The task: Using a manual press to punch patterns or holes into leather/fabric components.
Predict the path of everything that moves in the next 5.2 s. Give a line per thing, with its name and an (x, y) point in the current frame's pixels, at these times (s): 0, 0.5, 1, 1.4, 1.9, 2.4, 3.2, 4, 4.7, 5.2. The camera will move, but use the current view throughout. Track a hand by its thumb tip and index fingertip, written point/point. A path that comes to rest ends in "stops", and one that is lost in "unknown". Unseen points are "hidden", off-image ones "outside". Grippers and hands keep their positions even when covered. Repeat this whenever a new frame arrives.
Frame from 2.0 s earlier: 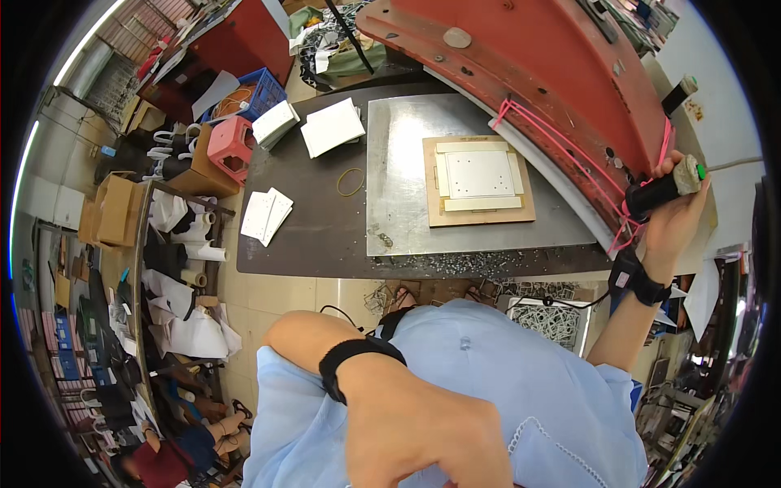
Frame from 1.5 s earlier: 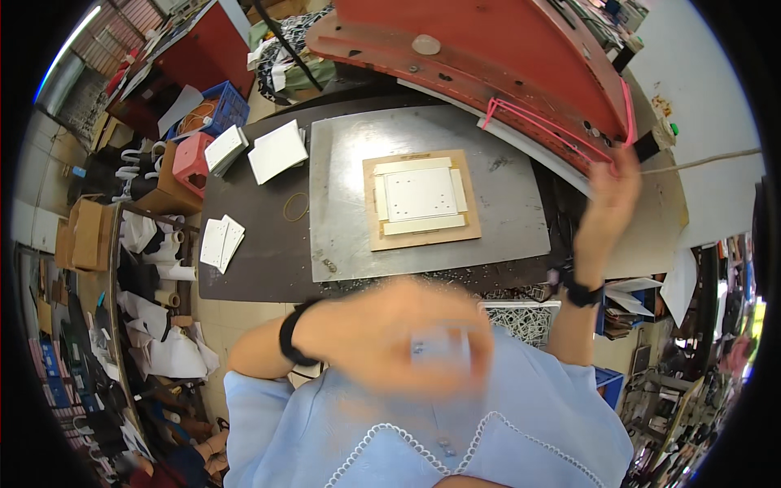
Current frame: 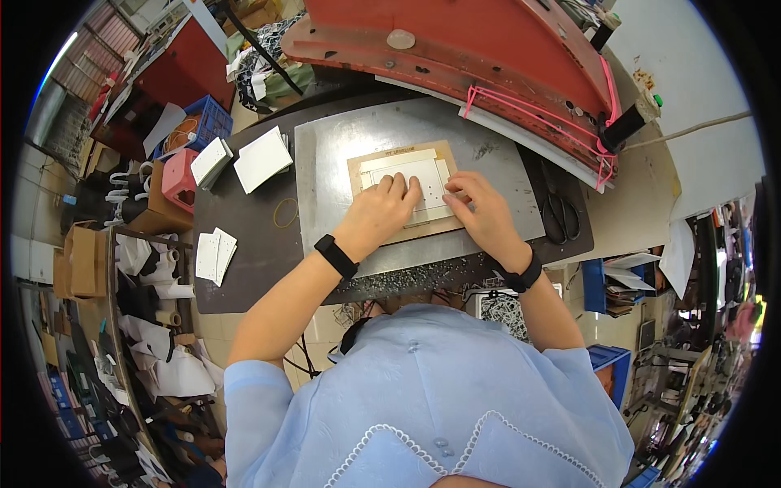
white rectangular piece: (410, 184) (411, 184) (387, 169) (222, 212) (214, 254) stops
white rectangular piece: (262, 157) (262, 157) (262, 157) (262, 157) (260, 156) (256, 156) (419, 191) (406, 186) stops
thin white offcut strip: hidden (435, 187) (438, 182) (432, 181) (457, 229) (535, 308) hidden hidden hidden hidden
left hand: (408, 210)/(406, 186) (412, 208)/(410, 179) (387, 178)/(388, 152) (221, 238)/(216, 215) (270, 185)/(261, 165) (258, 180)/(258, 173) (374, 237)/(370, 213) (385, 216)/(378, 186) (342, 213)/(331, 186) (382, 273)/(390, 261)
right hand: (449, 203)/(451, 188) (440, 206)/(437, 186) (447, 199)/(446, 187) (433, 207)/(434, 199) (477, 237)/(476, 227) (548, 314)/(552, 304) (459, 184)/(454, 187) (441, 188)/(442, 177) (542, 149)/(553, 131) (609, 115)/(624, 105)

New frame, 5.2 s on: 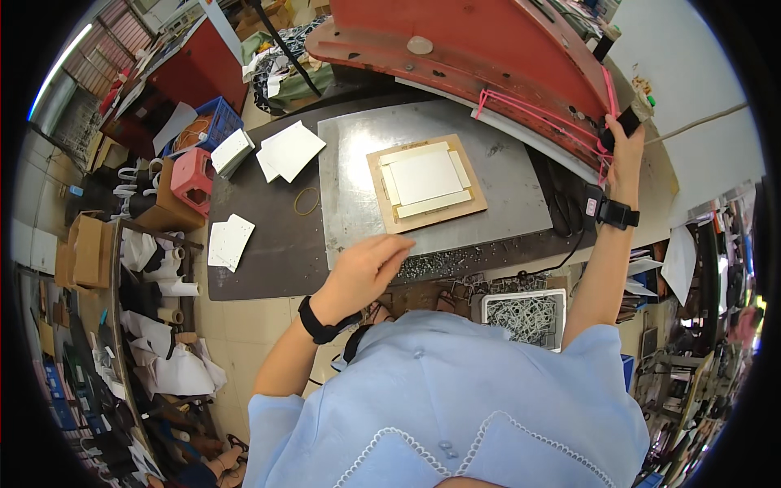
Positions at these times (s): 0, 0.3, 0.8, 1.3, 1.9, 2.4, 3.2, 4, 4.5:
red press swing arm: (482, 61) (493, 62) (458, 88) (420, 97) (425, 103) (469, 107) (493, 67) (482, 61) (482, 61)
white rectangular piece: (425, 177) (425, 177) hidden hidden hidden hidden (427, 178) (231, 235) (230, 238)
thin white offcut strip: hidden hidden hidden hidden hidden hidden hidden (422, 163) (552, 286)
left hand: (403, 256)/(410, 245) (438, 268)/(448, 253) (506, 291)/(487, 171) (253, 239)/(299, 217) (252, 254)/(306, 235) (491, 295)/(451, 164) (424, 202)/(426, 181) (253, 222)/(237, 201) (288, 163)/(288, 148)
right hand: (608, 117)/(622, 109) (591, 165)/(614, 143) (654, 131)/(648, 114) (624, 149)/(599, 129) (622, 164)/(593, 142) (658, 126)/(646, 111) (593, 157)/(602, 140) (446, 178)/(447, 172) (568, 293)/(569, 286)

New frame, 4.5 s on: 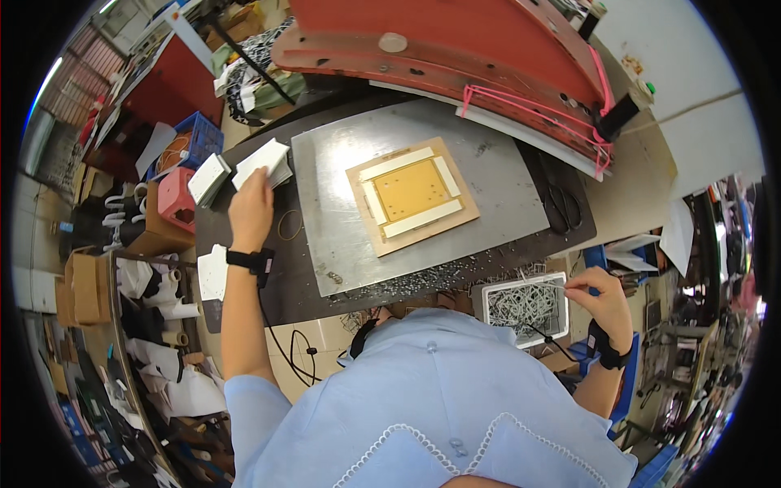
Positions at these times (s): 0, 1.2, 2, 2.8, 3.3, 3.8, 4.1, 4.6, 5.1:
red press swing arm: (470, 59) (470, 59) (470, 59) (466, 54) (467, 92) (414, 128) (408, 139) (411, 141) (462, 104)
white rectangular piece: (260, 163) (410, 187) (408, 188) (410, 191) (410, 191) hidden hidden hidden hidden
left hand: (267, 184)/(265, 169) (393, 220)/(388, 199) (385, 216)/(376, 186) (416, 264)/(421, 248) (499, 313)/(495, 216) (262, 312)/(317, 257) (264, 314)/(306, 275) (238, 341)/(312, 279) (500, 315)/(493, 218)
right hand: (571, 294)/(571, 287) (440, 179)/(441, 180) (457, 183)/(457, 157) (611, 116)/(629, 104) (672, 150)/(668, 126) (651, 132)/(620, 105) (632, 144)/(608, 148) (646, 143)/(602, 125) (668, 110)/(652, 99)

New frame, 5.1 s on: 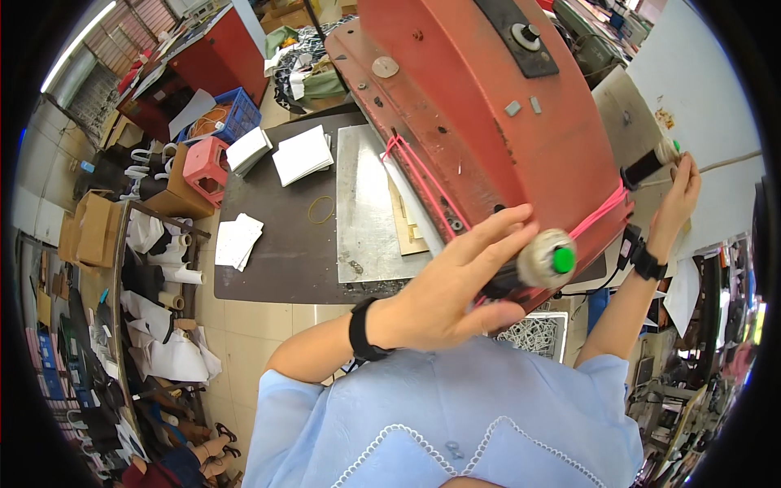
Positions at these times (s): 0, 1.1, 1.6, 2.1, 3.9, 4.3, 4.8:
red press swing arm: (500, 128) (509, 84) stops
white rectangular piece: hidden (438, 191) (294, 156) (249, 236) stops
white rectangular piece: (301, 154) (301, 154) (301, 154) (302, 154) (443, 195) stops
thin white offcut strip: hidden (471, 212) (462, 195) (487, 206) hidden hidden hidden
left hand: (510, 318)/(517, 229) (433, 214)/(448, 188) (291, 185)/(284, 167) (300, 186)/(284, 159) (415, 225)/(415, 203) stops
right hand: (686, 161)/(674, 150) (481, 220)/(480, 206) (460, 217)/(463, 213) (500, 238)/(498, 228) (464, 188)/(465, 193) (462, 189)/(466, 191) (469, 215)/(469, 192)

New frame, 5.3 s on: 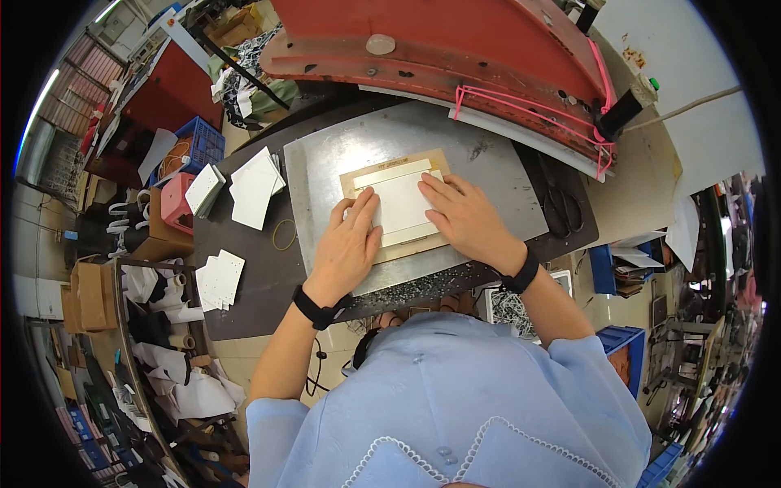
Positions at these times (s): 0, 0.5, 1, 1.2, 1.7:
red press swing arm: (458, 59) (458, 59) (456, 48) (463, 57) (435, 121)
left hand: (377, 232)/(375, 198) (315, 224)/(301, 194) (373, 292)/(379, 281) (409, 299)/(419, 284) (489, 355)/(479, 224)
right hand: (433, 215)/(426, 186) (521, 140)/(549, 104) (606, 98)/(618, 91) (602, 137)/(620, 121) (681, 141)/(679, 120)

